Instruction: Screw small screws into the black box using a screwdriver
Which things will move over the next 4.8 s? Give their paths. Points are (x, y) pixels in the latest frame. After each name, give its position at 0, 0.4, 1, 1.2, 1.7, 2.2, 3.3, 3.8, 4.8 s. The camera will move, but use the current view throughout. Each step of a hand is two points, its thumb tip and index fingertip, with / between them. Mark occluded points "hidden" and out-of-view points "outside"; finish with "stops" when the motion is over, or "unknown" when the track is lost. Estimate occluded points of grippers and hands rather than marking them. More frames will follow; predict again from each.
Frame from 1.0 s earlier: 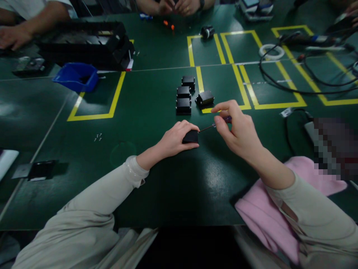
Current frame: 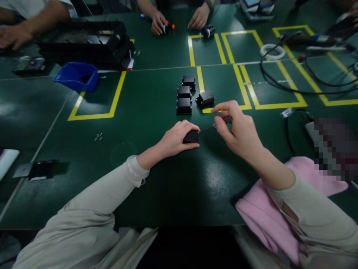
right hand: (216, 119)/(211, 115) (214, 120)/(212, 118) (214, 120)/(212, 119) (216, 118)/(214, 117) (214, 118)/(215, 122) (218, 118)/(213, 116) stops

